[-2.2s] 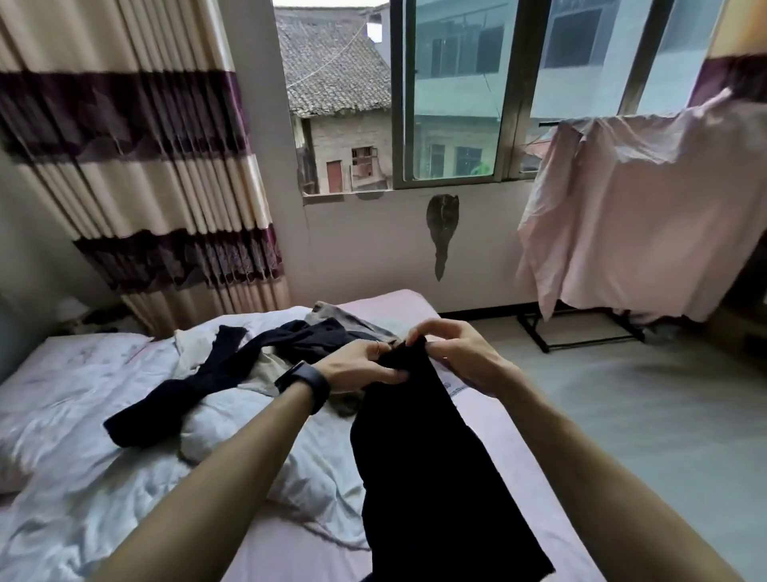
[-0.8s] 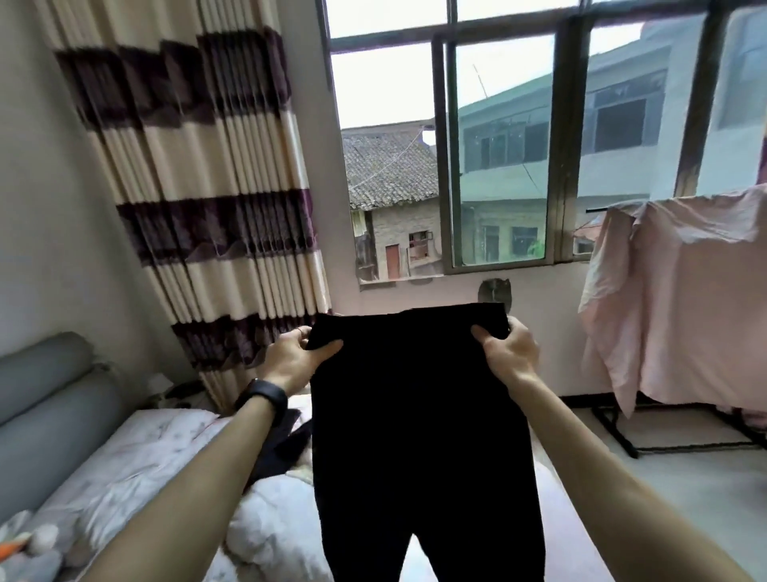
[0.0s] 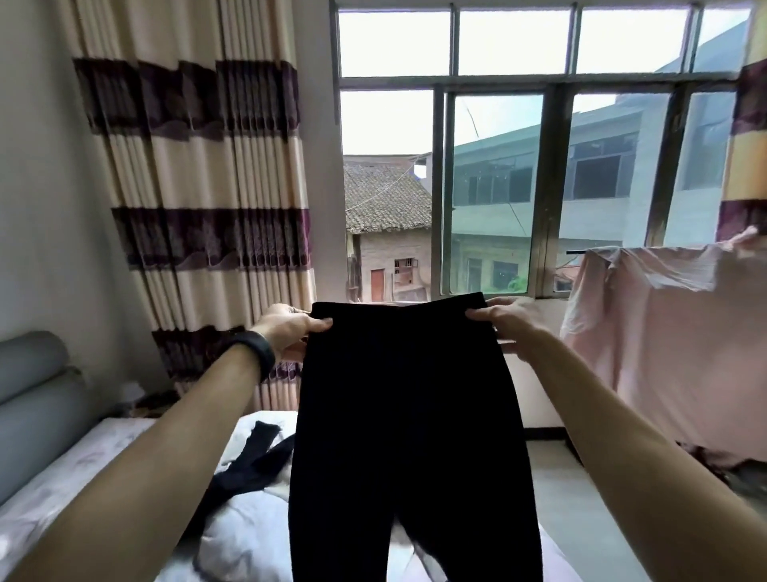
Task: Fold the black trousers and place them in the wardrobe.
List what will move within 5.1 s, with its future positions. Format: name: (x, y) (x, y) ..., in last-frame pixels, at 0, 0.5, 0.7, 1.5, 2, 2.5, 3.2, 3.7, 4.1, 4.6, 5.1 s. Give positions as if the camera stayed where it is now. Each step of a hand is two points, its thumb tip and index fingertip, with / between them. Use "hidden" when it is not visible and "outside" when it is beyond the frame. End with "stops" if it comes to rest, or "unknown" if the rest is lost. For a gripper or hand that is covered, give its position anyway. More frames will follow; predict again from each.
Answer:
black trousers: (410, 450) (400, 424) (407, 427) (393, 427) (364, 384) (362, 419) outside outside outside outside outside
left hand: (335, 326)/(328, 327) (401, 276)/(402, 281) (404, 279)/(406, 282) (381, 279)/(386, 270) (300, 202)/(302, 194) (262, 125)/(255, 112) (331, 389)/(326, 393) (333, 495)/(335, 496) (343, 504)/(337, 496) outside outside
right hand: (463, 317)/(468, 311) (410, 277)/(412, 272) (412, 281)/(413, 276) (437, 303)/(464, 290) (404, 206)/(408, 209) (432, 147)/(435, 168) (433, 384)/(442, 396) (394, 493)/(399, 493) (382, 524)/(392, 502) outside outside

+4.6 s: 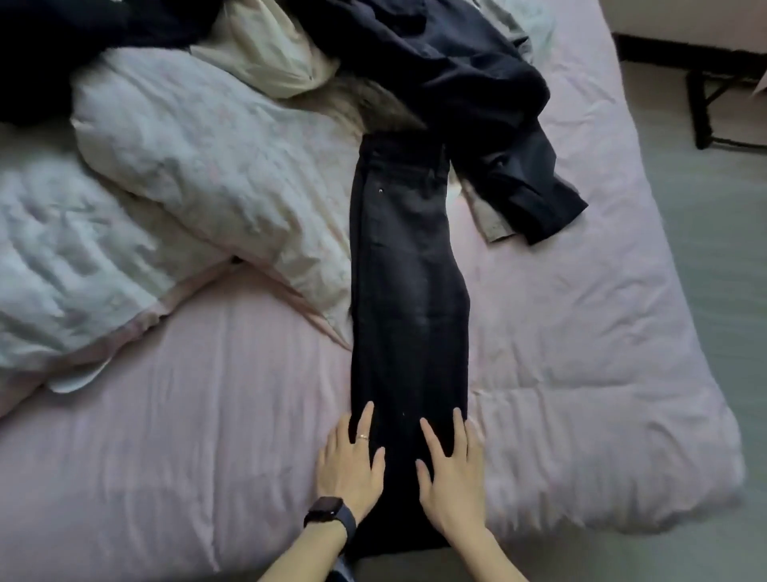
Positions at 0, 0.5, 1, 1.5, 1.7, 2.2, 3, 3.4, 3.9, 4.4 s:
black trousers: (409, 342) (411, 383) (415, 436) (422, 505) (427, 549) outside outside outside (427, 428) (415, 336)
left hand: (383, 443)/(368, 397) (371, 576)/(359, 563) outside outside outside outside outside outside (383, 395)/(363, 403) (375, 270)/(361, 269)
right hand: (419, 458)/(424, 416) (448, 565)/(455, 543) outside outside outside outside outside outside (503, 445)/(529, 428) (470, 270)/(477, 274)

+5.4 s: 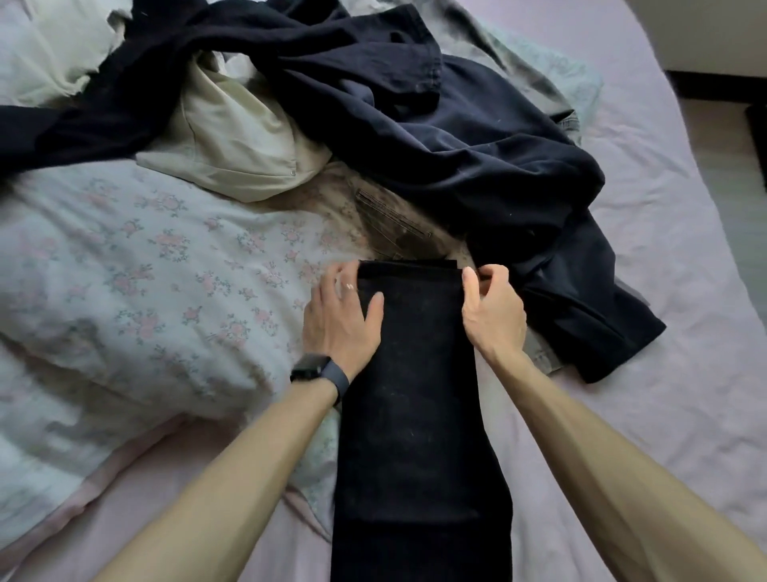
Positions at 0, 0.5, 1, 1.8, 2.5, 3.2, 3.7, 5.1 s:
black trousers: (417, 426) (414, 455) (414, 447) (420, 523) outside outside outside outside
left hand: (379, 299)/(355, 268) (372, 442)/(371, 396) outside outside outside (350, 581)/outside outside outside
right hand: (468, 271)/(478, 276) (455, 494)/(463, 446) outside/(471, 579) outside outside (487, 563)/(487, 562) outside outside

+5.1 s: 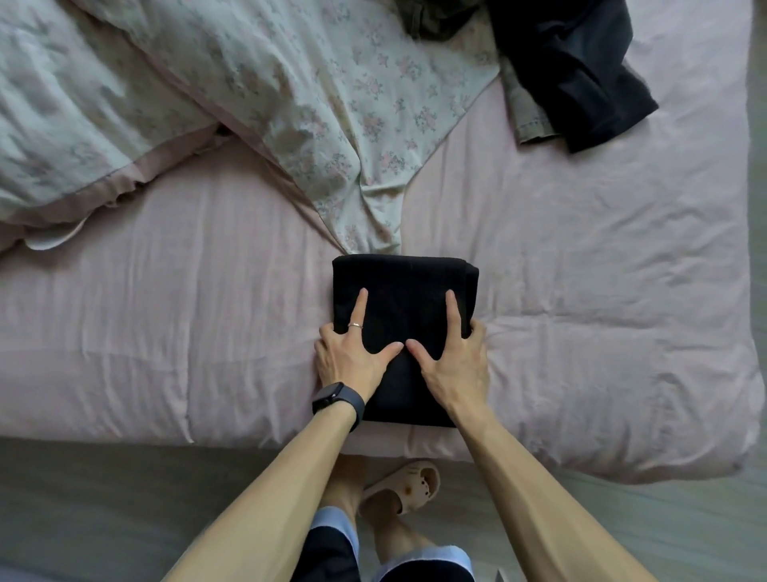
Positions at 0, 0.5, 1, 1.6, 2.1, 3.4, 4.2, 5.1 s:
black trousers: (404, 336) (402, 335) (396, 331) outside hidden hidden hidden hidden
right hand: (412, 337)/(456, 290) (409, 341)/(442, 301) (421, 335)/(436, 291) unknown

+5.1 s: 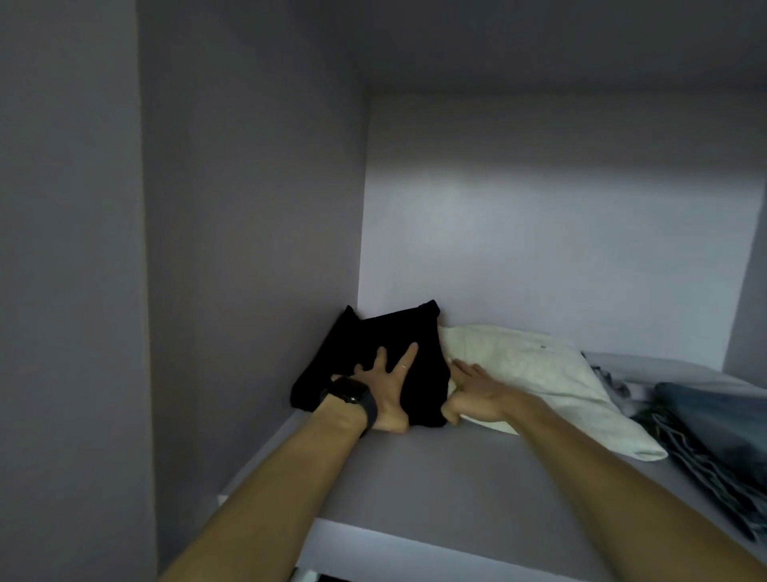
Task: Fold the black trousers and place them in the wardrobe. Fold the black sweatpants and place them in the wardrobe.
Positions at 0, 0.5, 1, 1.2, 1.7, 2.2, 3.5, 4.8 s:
left hand: (400, 425)/(415, 343) (390, 399)/(413, 352) (422, 392)/(438, 355) (418, 413)/(428, 353) (437, 356)/(432, 353) (376, 365)/(369, 354) unknown
right hand: (448, 416)/(439, 361) (497, 414)/(468, 369) (465, 400)/(464, 370) (463, 398)/(467, 380) (456, 359)/(455, 348) (417, 374)/(418, 349) unknown

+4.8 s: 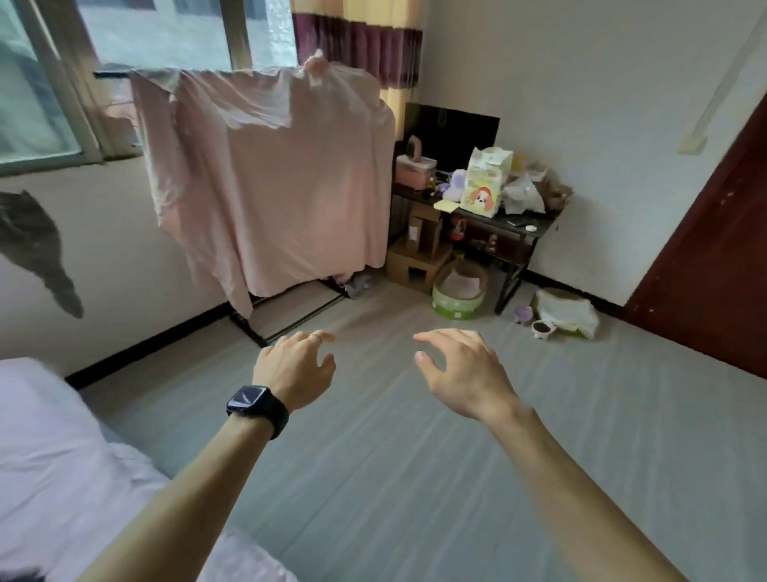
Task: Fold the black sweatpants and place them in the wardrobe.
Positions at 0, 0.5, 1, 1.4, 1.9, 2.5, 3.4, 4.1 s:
left hand: (330, 352)/(332, 333) (180, 321)/(175, 311) (9, 350)/outside outside outside outside outside outside
right hand: (419, 351)/(414, 334) (249, 287)/(243, 282) (83, 280)/(69, 281) outside outside outside outside outside

